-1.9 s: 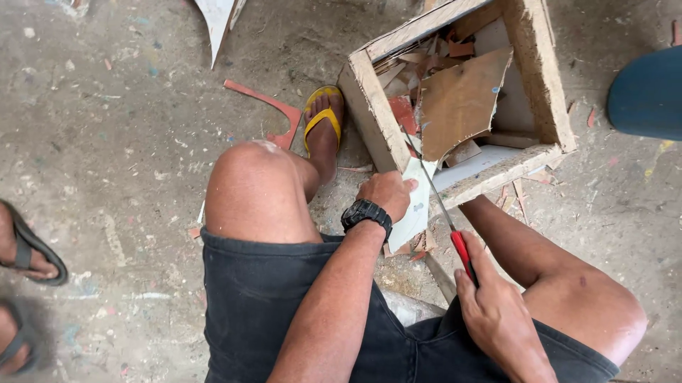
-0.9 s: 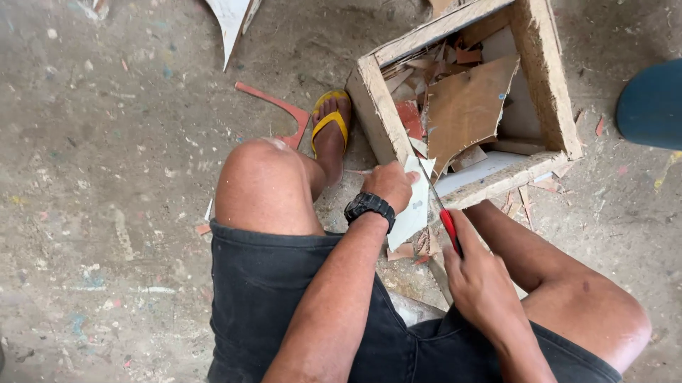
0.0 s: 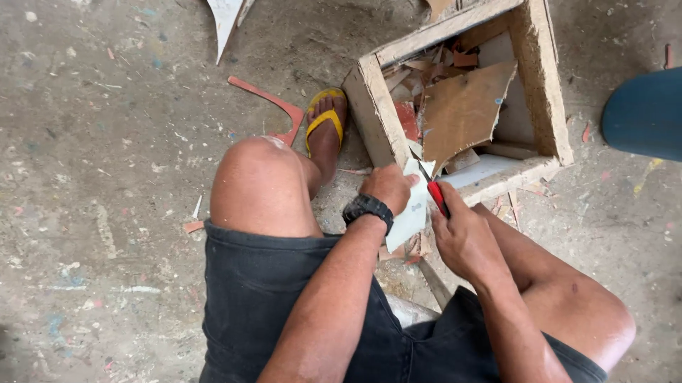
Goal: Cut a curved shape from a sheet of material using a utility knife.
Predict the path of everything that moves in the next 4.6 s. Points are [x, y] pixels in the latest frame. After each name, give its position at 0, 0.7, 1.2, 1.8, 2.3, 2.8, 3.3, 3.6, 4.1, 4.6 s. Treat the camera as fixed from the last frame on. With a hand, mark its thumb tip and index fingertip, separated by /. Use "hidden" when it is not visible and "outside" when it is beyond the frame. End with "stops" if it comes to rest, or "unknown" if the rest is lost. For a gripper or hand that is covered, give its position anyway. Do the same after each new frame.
red-handled saw knife: [433, 186] [438, 204] [445, 220] [455, 246] [458, 239] [439, 204] [433, 194] [433, 196] [434, 196] [462, 250]
right hand: [432, 213]/[435, 183] [439, 238]/[445, 199] [449, 251]/[443, 224] [459, 281]/[462, 243] [464, 277]/[463, 236] [441, 239]/[446, 199] [438, 228]/[432, 191] [434, 226]/[440, 190] [437, 227]/[440, 189] [466, 285]/[470, 245]

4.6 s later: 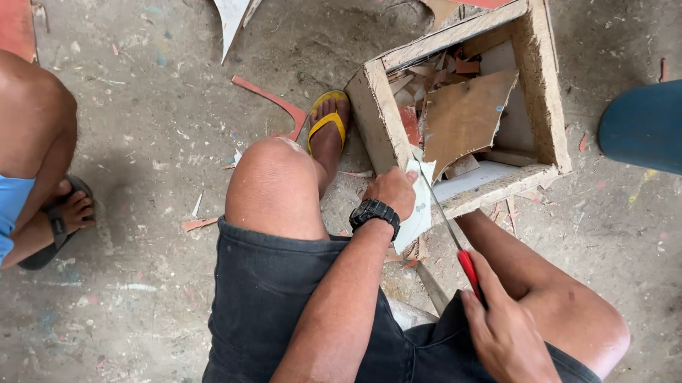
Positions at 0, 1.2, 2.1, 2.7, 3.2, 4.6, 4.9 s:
red-handled saw knife: [462, 254] [455, 251] [456, 243] [460, 236] [433, 194] stops
left hand: [412, 171]/[402, 181] [412, 175]/[397, 180] [415, 180]/[400, 180] [417, 177]/[400, 180] [412, 177]/[394, 179] [415, 184]/[401, 190] [416, 184]/[403, 190]
right hand: [466, 289]/[470, 250] [460, 286]/[463, 246] [460, 279]/[462, 240] [464, 271]/[466, 230] [437, 221]/[437, 190] [434, 231]/[438, 200] [431, 225]/[437, 192]

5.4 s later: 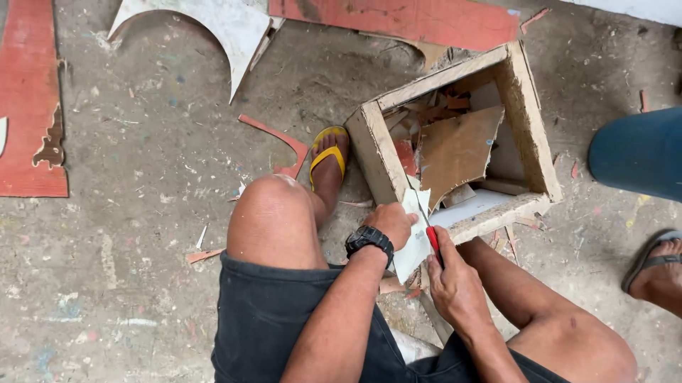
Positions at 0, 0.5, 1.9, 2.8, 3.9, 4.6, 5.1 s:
red-handled saw knife: [430, 231] [429, 225] [431, 234] [431, 230] [468, 290] [432, 230] [465, 291]
right hand: [432, 258]/[436, 225] [431, 248]/[431, 222] [436, 262]/[436, 230] [434, 258]/[437, 226] [478, 334]/[481, 287] [433, 256]/[438, 225] [472, 329]/[476, 288]

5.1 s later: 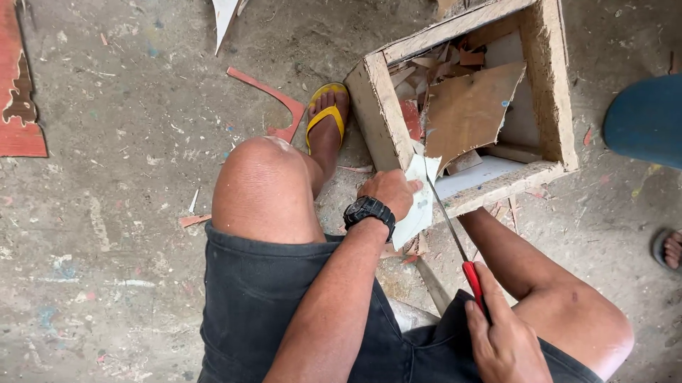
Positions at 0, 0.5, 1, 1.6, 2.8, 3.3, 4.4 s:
red-handled saw knife: [468, 265] [449, 227] [466, 268] [467, 270] [435, 204] [430, 194] [440, 216]
small white sheet piece: [418, 201] [419, 201] [415, 198] [413, 199] [417, 204] [420, 191] [425, 185]
left hand: [420, 181]/[402, 188] [420, 182]/[403, 188] [418, 179]/[396, 189] [417, 185]/[399, 186] [424, 191]/[405, 192] [411, 135]/[379, 124] [419, 138]/[373, 119]
right hand: [473, 303]/[479, 262] [451, 260]/[455, 223] [473, 307]/[479, 262] [472, 311]/[478, 267] [431, 233]/[440, 198] [429, 222]/[437, 189] [442, 245]/[441, 217]

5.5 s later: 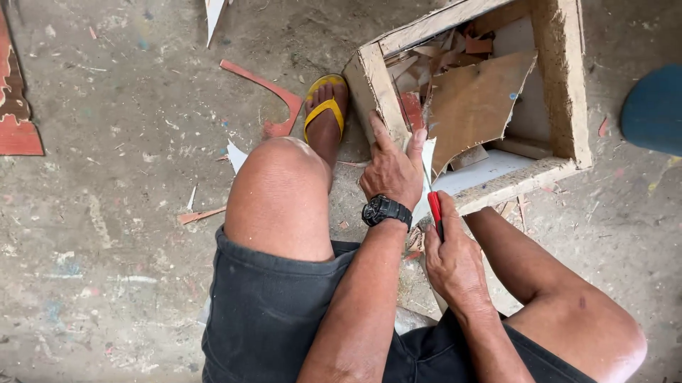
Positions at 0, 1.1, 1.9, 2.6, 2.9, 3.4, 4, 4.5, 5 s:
red-handled saw knife: [433, 197] [463, 273] [438, 210] [458, 252] [429, 192] [433, 190] [435, 195] [434, 193] [453, 230]
small white sheet piece: [424, 182] [424, 182] [422, 171] [421, 170] stops
left hand: [421, 131]/[373, 114] [423, 132]/[369, 118] [418, 123]/[370, 113] [417, 120]/[368, 111] [416, 122]/[369, 115] [414, 118]/[369, 114] [425, 198]/[392, 161] [427, 203]/[378, 140] [432, 205]/[386, 153]
right hand: [431, 229]/[440, 191] [467, 310]/[465, 261] [438, 246]/[446, 205] [462, 296]/[471, 246] [430, 223]/[434, 185] [436, 222]/[442, 184] [433, 229]/[440, 188] [432, 230]/[439, 187] [457, 271]/[466, 225]

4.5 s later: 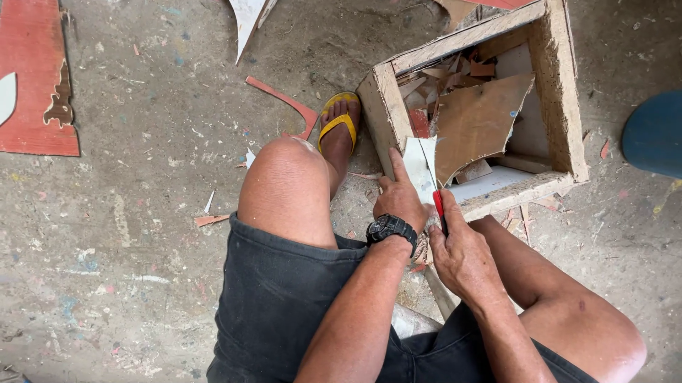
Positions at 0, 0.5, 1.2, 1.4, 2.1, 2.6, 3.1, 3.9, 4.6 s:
red-handled saw knife: [437, 196] [455, 229] [479, 274] [456, 223] [440, 201] [446, 211] [462, 242] [445, 216] [452, 233]
left hand: [431, 207]/[387, 148] [436, 210]/[393, 161] [432, 211]/[392, 163] [435, 213]/[392, 164] [433, 209]/[396, 165] [438, 211]/[399, 166] [437, 211]/[398, 167] [438, 212]/[397, 165] [435, 208]/[395, 159]
right hand: [435, 229]/[442, 191] [457, 266]/[466, 226] [486, 315]/[496, 270] [458, 250]/[463, 219] [442, 230]/[445, 195] [445, 238]/[451, 205] [462, 274]/[466, 236] [446, 247]/[452, 209] [454, 268]/[456, 228]

